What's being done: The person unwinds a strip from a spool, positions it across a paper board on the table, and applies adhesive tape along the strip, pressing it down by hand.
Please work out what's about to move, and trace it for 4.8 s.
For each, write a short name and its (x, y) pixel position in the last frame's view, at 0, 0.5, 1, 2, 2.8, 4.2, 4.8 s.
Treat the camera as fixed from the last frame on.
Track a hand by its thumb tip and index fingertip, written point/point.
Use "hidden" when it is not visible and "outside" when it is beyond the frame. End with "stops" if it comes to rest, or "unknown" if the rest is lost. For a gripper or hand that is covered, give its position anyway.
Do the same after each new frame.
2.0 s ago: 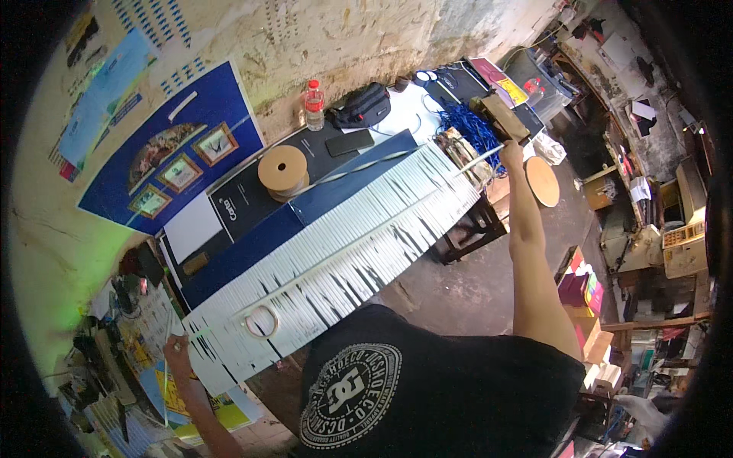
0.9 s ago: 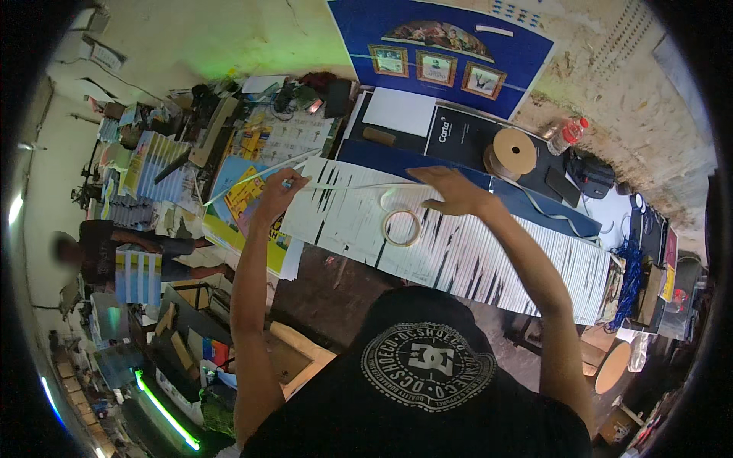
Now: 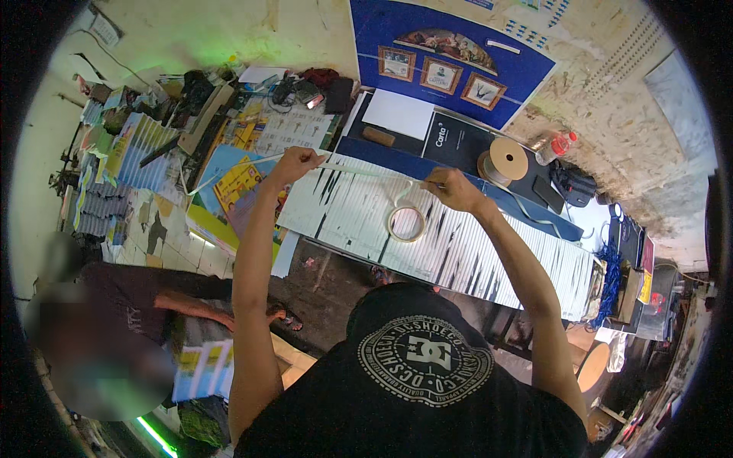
long white strip: (372, 174) (362, 173) (326, 149) (403, 140) (422, 177) (370, 186) (450, 209)
left hand: (325, 157)/(312, 170) (302, 149)/(289, 164) (235, 122)/(225, 121) (286, 15)/outside (420, 164)/(417, 173) (336, 146)/(319, 135) (337, 157)/(320, 142)
right hand: (425, 188)/(424, 181) (420, 187)/(426, 197) (429, 182)/(436, 194) (454, 178)/(451, 188) (435, 180)/(433, 189) (401, 194)/(407, 198) (500, 213)/(508, 221)

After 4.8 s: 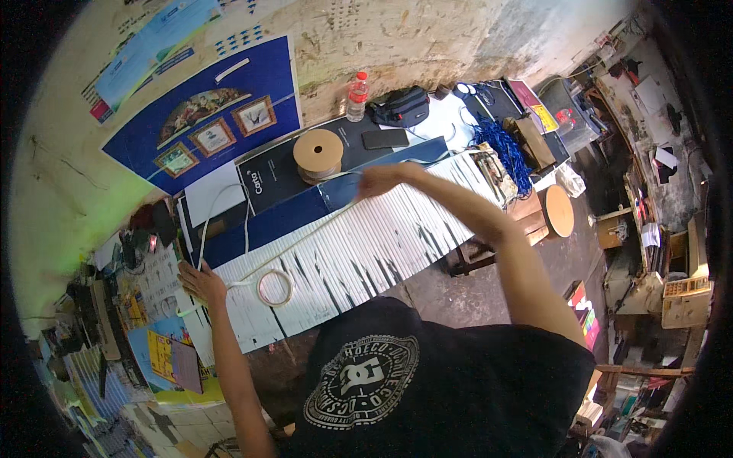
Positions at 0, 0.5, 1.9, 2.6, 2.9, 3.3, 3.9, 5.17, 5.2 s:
long white strip: (315, 230) (360, 205) (360, 242) (354, 246) (378, 243) (369, 235) (329, 239) (266, 263) (267, 263)
left hand: (203, 261)/(183, 259) (203, 261)/(184, 262) (205, 255)/(186, 254) (199, 264)/(183, 264) (198, 269)/(183, 266) (190, 287)/(179, 278) (198, 259)/(181, 266) (208, 252)/(187, 256) unknown
right hand: (356, 200)/(371, 197) (499, 93)/(518, 107) (243, 279)/(254, 267) (423, 219)/(440, 221) (483, 206)/(495, 207) (505, 171)/(517, 175) (486, 156)/(490, 149) (271, 259)/(279, 255) (272, 259)/(280, 255)

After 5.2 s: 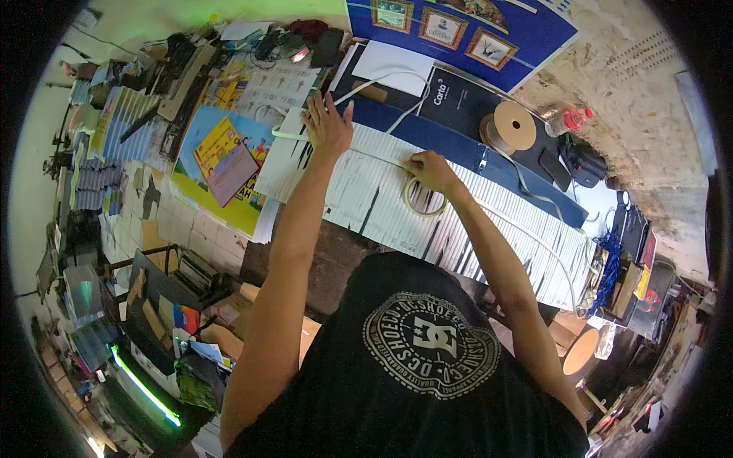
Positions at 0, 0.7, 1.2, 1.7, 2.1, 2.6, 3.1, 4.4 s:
long white strip: (395, 163) (394, 166) (395, 166) (394, 165) (404, 165) (414, 168) (432, 179) (430, 177)
thin roll of adhesive tape: (426, 195) (426, 195) (426, 195) (426, 195) (426, 195) (450, 189) (461, 212) (456, 209)
right hand: (405, 164)/(411, 168) (405, 166)/(407, 166) (405, 167)/(408, 166) (404, 163)/(408, 164) (405, 165)/(415, 169) (418, 168)/(432, 172) (441, 184)/(444, 189) (438, 181)/(438, 190)

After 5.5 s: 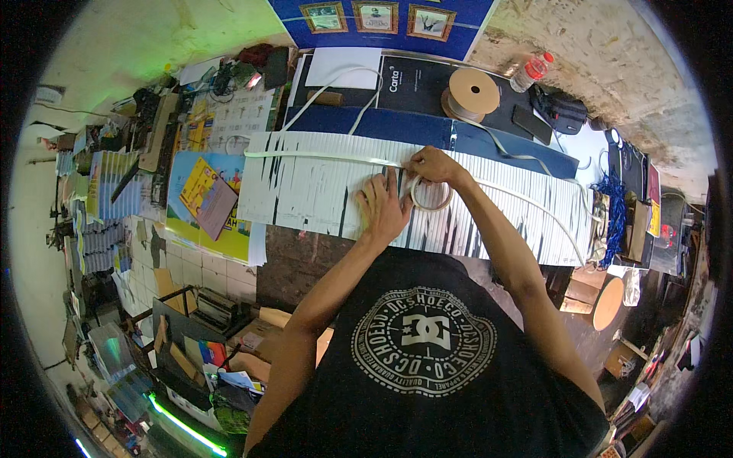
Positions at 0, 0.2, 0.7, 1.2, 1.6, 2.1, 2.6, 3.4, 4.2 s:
thin roll of adhesive tape: (431, 190) (431, 190) (431, 190) (431, 190) (421, 194) (427, 191) (428, 191) (429, 184) (441, 179)
left hand: (408, 200)/(390, 170) (406, 197)/(390, 168) (386, 187)/(375, 162) (384, 172)/(364, 154) (382, 168)/(365, 154) (381, 167)/(364, 154) (382, 173)/(363, 153) (382, 177)/(365, 153) (396, 189)/(395, 161)
right hand: (404, 166)/(412, 175) (404, 165)/(412, 173) (403, 165)/(412, 174) (402, 164)/(411, 175) (396, 166)/(404, 176) (404, 164)/(411, 173) (405, 163)/(411, 171) (408, 162)/(414, 162) (405, 154)/(425, 162)

